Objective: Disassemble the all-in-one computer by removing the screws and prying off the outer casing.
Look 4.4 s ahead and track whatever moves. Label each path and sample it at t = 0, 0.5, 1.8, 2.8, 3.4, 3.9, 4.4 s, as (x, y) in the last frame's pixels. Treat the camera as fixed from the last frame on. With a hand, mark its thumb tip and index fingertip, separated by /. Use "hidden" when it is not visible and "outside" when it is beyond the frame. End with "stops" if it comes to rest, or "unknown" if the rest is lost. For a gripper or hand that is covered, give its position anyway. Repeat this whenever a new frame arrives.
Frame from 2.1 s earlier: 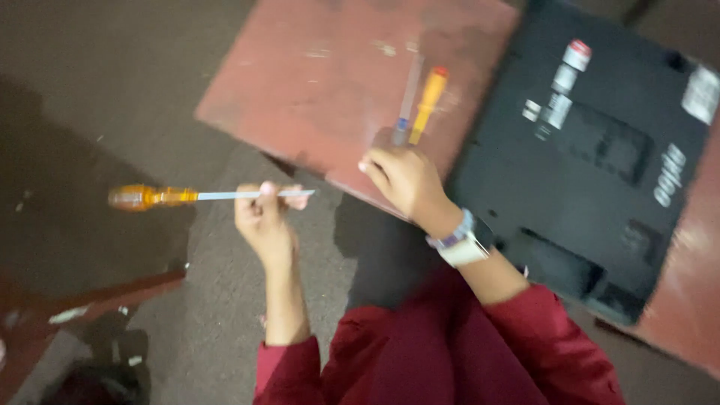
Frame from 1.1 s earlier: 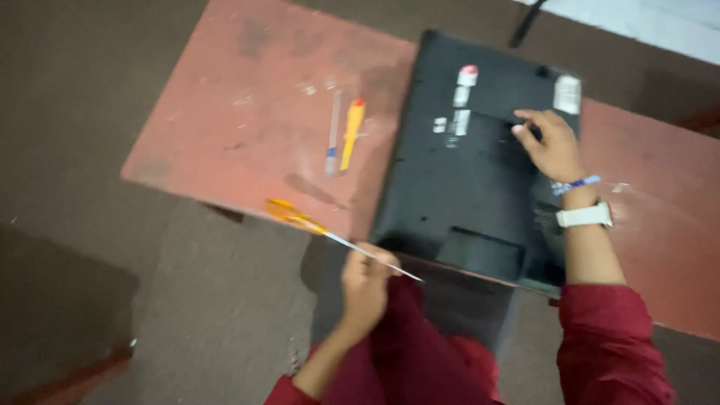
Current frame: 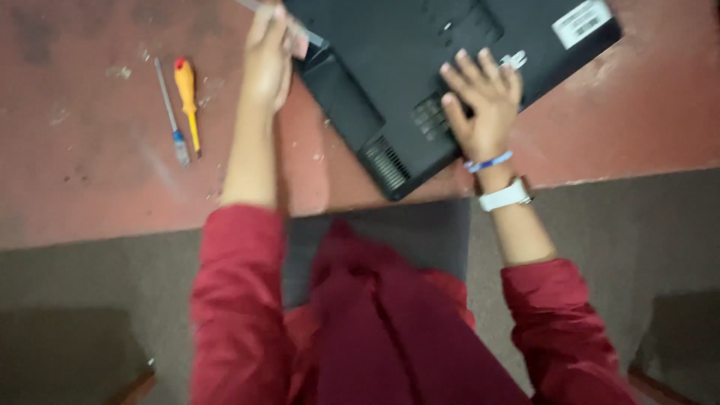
large screwdriver with translucent amber handle: (253, 6) (235, 133) (317, 151) (314, 134) (329, 141) (338, 137) (331, 139)
black Axioo all-in-one computer: (439, 39) (416, 35) (419, 21) stops
left hand: (280, 12)/(284, 27) (301, 151)/(302, 157) (327, 163)/(316, 176) (330, 148)/(315, 160) (329, 161)/(325, 158) stops
right hand: (445, 93)/(442, 68) (387, 81)/(381, 58) (353, 97)/(361, 13) (311, 156)/(318, 138) (306, 154)/(309, 137) (303, 147)/(305, 127) (308, 152)/(298, 111)

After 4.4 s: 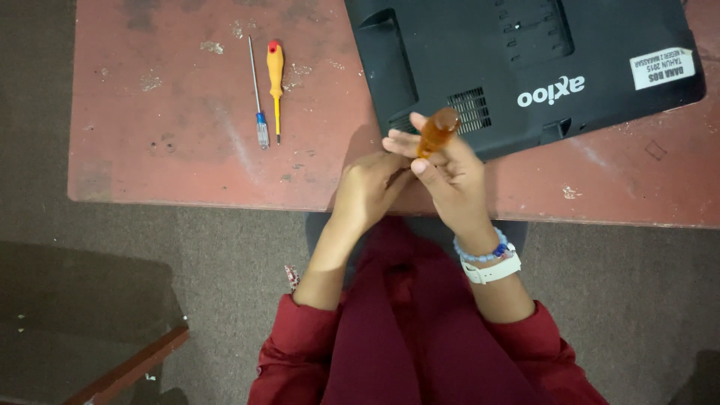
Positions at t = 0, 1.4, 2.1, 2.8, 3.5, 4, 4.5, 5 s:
large screwdriver with translucent amber handle: (426, 149) (302, 159) (52, 243) (83, 208) (73, 213) (71, 214) (73, 214) (78, 206)
tiny black screw: hidden hidden hidden (159, 144) (168, 131) (159, 142) (146, 147) hidden
left hand: (411, 174)/(410, 164) (381, 164)/(378, 166) (120, 189)/(125, 195) (99, 164)/(110, 175) stops
right hand: (411, 162)/(408, 118) (406, 178)/(402, 155) (236, 179)/(239, 174) (165, 150)/(159, 139) (176, 129)/(167, 119) (165, 139)/(158, 138) (149, 143)/(140, 143) (159, 149)/(133, 124)

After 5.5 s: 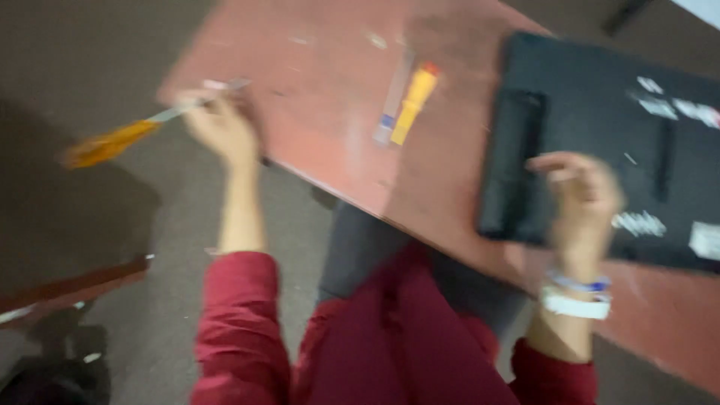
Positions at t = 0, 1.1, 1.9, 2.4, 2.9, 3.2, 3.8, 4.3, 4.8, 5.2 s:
large screwdriver with translucent amber handle: (152, 123) (400, 262) (374, 311) (636, 225) (711, 270) outside outside outside outside outside
black Axioo all-in-one computer: (624, 155) (589, 156) (560, 155) stops
left hand: (205, 90)/(215, 102) (446, 225)/(435, 234) (397, 263)/(399, 269) (674, 272)/(654, 275) (708, 285)/(680, 277) (719, 292)/(700, 288) (712, 302)/outside (717, 295)/(697, 294) (700, 293)/(697, 284) (700, 292)/(703, 279)
right hand: (555, 164)/(539, 166) (711, 271)/(696, 247) outside outside outside outside outside outside outside outside

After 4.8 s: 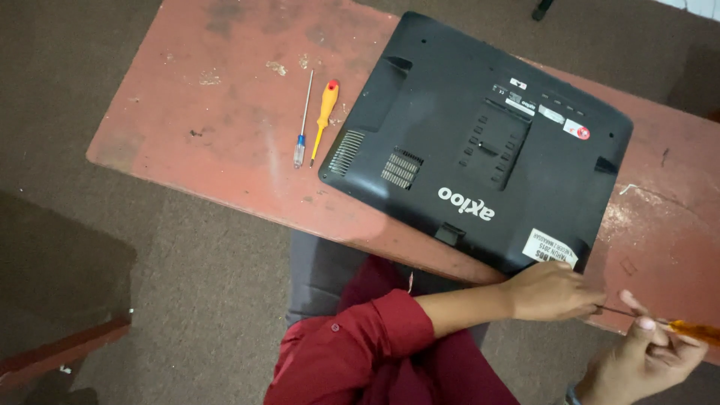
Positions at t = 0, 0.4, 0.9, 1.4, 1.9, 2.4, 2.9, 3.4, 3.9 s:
large screwdriver with translucent amber handle: (671, 325) (667, 325) (665, 326) (641, 327) (657, 316) (663, 323) (664, 320) (689, 336) outside
left hand: (592, 310)/(594, 302) (594, 310)/(601, 299) (593, 305)/(606, 298) (595, 311)/(596, 304) (596, 305)/(595, 297) (596, 307)/(592, 300) (593, 305)/(586, 296) (620, 290)/(619, 286) (591, 297)/(601, 283)
right hand: (652, 316)/(669, 323) (649, 308)/(651, 328) (646, 307)/(641, 309) (646, 303)/(637, 301) (659, 309)/(654, 313) (656, 304)/(646, 295) (656, 306)/(665, 294) (674, 320)/(683, 312) (705, 342)/(715, 334)

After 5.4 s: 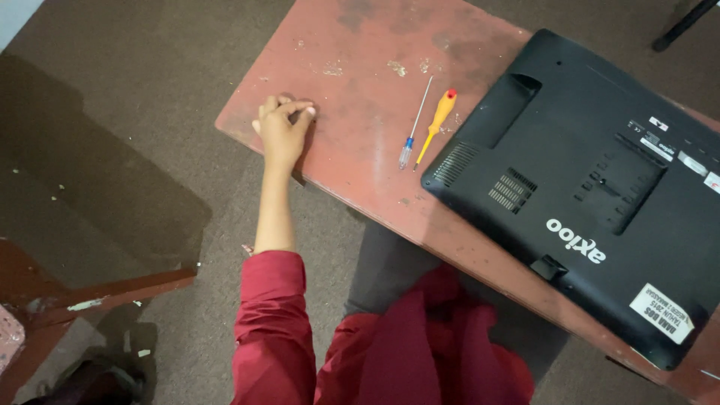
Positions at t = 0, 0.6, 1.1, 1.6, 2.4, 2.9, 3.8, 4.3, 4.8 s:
black Axioo all-in-one computer: (608, 188) (608, 188) (608, 188) (529, 165) (609, 171) (607, 194) (596, 158) (590, 164) (513, 260)
left hand: (313, 112)/(312, 108) (318, 115)/(304, 95) (388, 129)/(392, 127) (474, 164)/(458, 142) (422, 138)/(451, 152) (407, 168)/(424, 154) (451, 192)/(453, 159) (474, 144)/(453, 102) (400, 198)/(392, 150)

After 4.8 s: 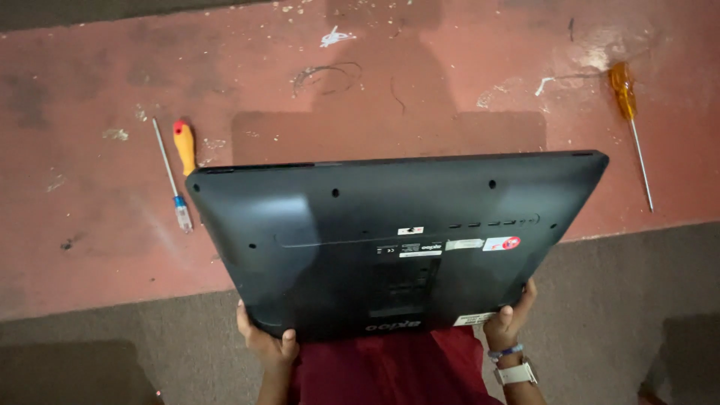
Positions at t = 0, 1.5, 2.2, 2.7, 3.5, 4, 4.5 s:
large screwdriver with translucent amber handle: (631, 119) (631, 119) (631, 119) (631, 119) (631, 119) (633, 80) (629, 132)
black Axioo all-in-one computer: (399, 253) (418, 305) outside outside (368, 121) (362, 110) (362, 110)
left hand: (290, 330)/(240, 304) (238, 290)/(188, 250) outside outside/(85, 400) (252, 232)/(291, 250) (261, 238)/(287, 253) (186, 201)/(169, 193)
right hand: (509, 310)/(526, 274) (652, 229)/(675, 201) outside outside (542, 195)/(552, 192) (607, 64)/(648, 50) (591, 105)/(638, 87)

